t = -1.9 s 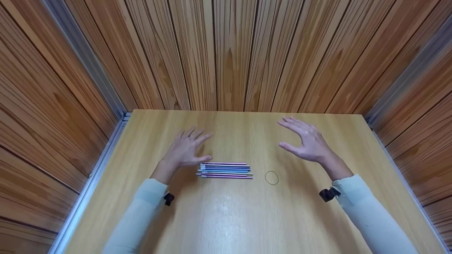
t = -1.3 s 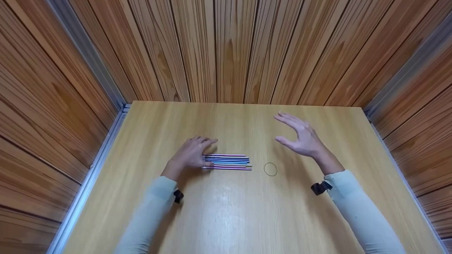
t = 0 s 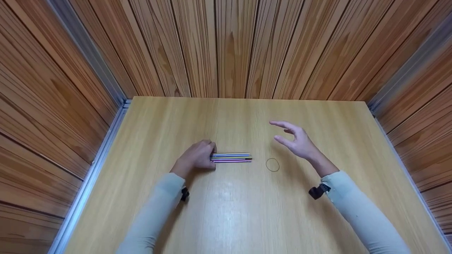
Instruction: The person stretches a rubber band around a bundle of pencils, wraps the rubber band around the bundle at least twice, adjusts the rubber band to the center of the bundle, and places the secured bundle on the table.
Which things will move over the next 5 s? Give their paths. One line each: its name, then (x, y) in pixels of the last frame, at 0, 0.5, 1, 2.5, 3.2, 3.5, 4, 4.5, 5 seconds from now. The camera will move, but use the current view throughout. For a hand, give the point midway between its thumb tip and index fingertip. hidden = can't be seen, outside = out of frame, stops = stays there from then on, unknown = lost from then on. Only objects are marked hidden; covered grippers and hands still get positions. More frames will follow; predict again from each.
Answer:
bundle of pencils: (225, 157) (225, 156) (224, 154) (223, 132) (228, 129) (232, 130) (232, 132) stops
left hand: (218, 160) (217, 160) (218, 155) (217, 137) (222, 134) (226, 135) (230, 137) stops
right hand: (276, 130) (277, 130) (277, 131) (286, 121) (273, 128) (268, 130) (263, 133) stops

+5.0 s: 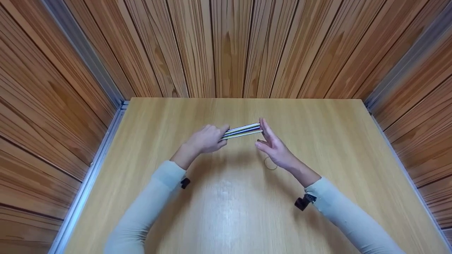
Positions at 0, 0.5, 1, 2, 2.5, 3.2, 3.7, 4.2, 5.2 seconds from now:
bundle of pencils: (232, 133) (230, 133) (229, 134) (228, 133) (225, 133) (217, 131) (217, 132) (218, 133) (217, 135)
right hand: (262, 131) (259, 134) (257, 136) (257, 136) (260, 135) (270, 144) (271, 163) (271, 172) (274, 170)

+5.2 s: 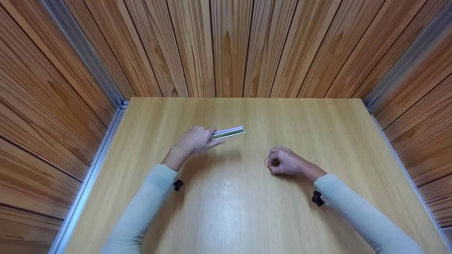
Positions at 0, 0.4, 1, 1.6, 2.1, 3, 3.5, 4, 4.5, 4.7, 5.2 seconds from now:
bundle of pencils: (217, 135) (216, 136) (217, 136) (217, 135) (215, 134) (220, 130) (230, 131) (237, 132) (237, 136) (237, 136) (238, 146)
rubber band: (270, 163) (270, 160) (270, 151) (275, 139) (277, 129) (269, 129) (264, 128) (259, 127) (255, 128) (254, 130) (255, 135)
left hand: (222, 141) (221, 142) (221, 142) (222, 142) (220, 139) (225, 135) (235, 136) (241, 137) (241, 140) (241, 142) (242, 151)
right hand: (274, 169) (273, 162) (272, 148) (275, 139) (275, 130) (266, 131) (260, 129) (256, 128) (251, 129) (251, 129) (254, 122)

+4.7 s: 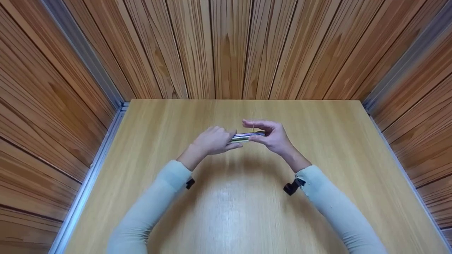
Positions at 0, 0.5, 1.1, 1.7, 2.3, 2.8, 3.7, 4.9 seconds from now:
bundle of pencils: (237, 138) (237, 148) (231, 138) (225, 130) (226, 125) (225, 123) (231, 132) (238, 151)
rubber band: (254, 131) (255, 137) (246, 136) (245, 135) (250, 130) (260, 127) (263, 130) (253, 145)
left hand: (241, 143) (242, 153) (235, 143) (228, 136) (234, 132) (233, 126) (231, 133) (236, 153)
right hand: (250, 130) (253, 124) (247, 136) (245, 153) (247, 143) (264, 132) (258, 128) (249, 135)

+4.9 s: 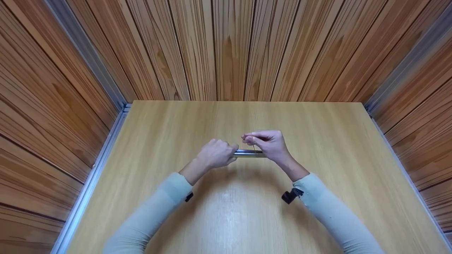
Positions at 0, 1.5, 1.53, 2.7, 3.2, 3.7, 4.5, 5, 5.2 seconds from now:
bundle of pencils: (239, 153) (230, 133) (230, 133) (229, 131) (232, 137) (233, 137) (235, 142) stops
rubber band: (254, 147) (248, 147) (248, 147) (265, 133) (261, 134) (255, 134) (251, 141) stops
left hand: (237, 154) (235, 140) (235, 140) (230, 133) (231, 138) (231, 138) (233, 142) stops
right hand: (250, 137) (244, 158) (245, 158) (265, 129) (259, 132) (253, 136) (252, 142) stops

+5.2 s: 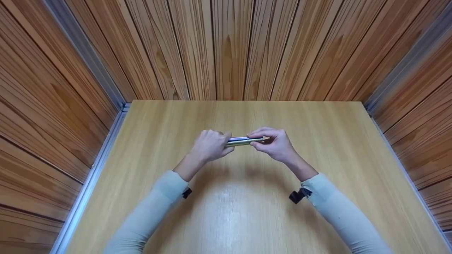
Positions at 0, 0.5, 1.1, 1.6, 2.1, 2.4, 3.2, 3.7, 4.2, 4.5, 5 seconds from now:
left hand: (233, 144) (234, 141) (234, 139) (234, 139) (229, 136) (231, 138) (240, 141) (234, 136) (235, 137) (235, 137) (241, 139)
right hand: (253, 141) (260, 139) (262, 137) (260, 137) (263, 134) (262, 135) (255, 140) (262, 134) (261, 134) (260, 134) (255, 138)

